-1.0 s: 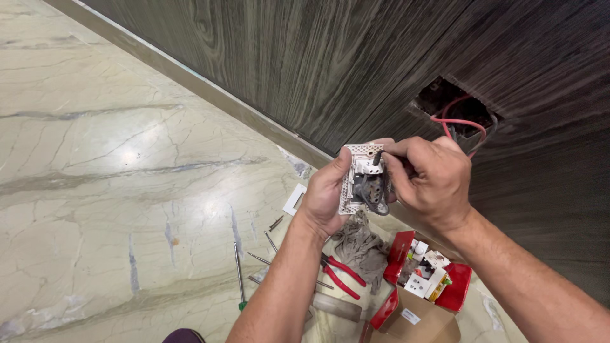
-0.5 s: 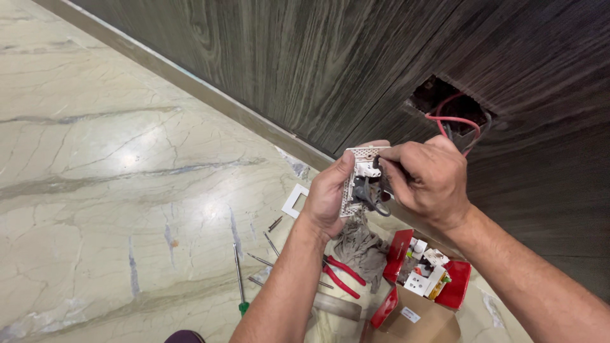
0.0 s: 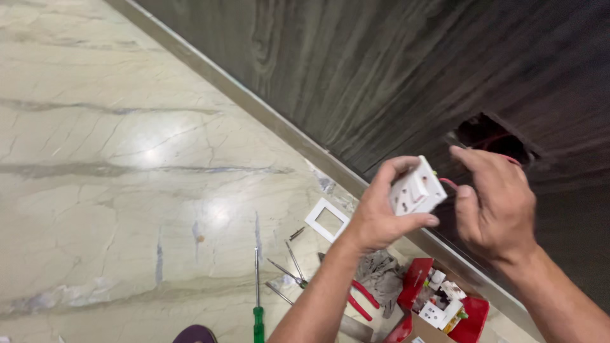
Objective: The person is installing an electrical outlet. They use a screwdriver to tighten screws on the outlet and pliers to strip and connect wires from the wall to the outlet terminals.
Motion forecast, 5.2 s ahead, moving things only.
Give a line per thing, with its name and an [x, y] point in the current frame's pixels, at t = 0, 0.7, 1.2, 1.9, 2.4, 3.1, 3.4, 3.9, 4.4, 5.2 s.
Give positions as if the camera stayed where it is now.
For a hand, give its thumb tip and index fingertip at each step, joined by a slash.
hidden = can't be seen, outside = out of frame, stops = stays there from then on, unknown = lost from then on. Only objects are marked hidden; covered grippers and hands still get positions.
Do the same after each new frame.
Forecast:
left hand: [439, 225]/[417, 159] [433, 220]/[412, 164] [404, 190]/[410, 163] [384, 171]/[411, 154] [389, 178]/[415, 166] [397, 172]/[423, 165] [397, 172]/[420, 164] [400, 171]/[423, 165] [405, 174]/[422, 166] [406, 179]/[421, 162]
right hand: [461, 186]/[458, 152] [447, 206]/[419, 189] [473, 250]/[465, 231] [329, 311]/[333, 301] [342, 322]/[345, 313] [516, 297]/[537, 273] [513, 282]/[533, 261] [506, 278]/[518, 254] [499, 280]/[509, 257] [496, 269]/[497, 251]

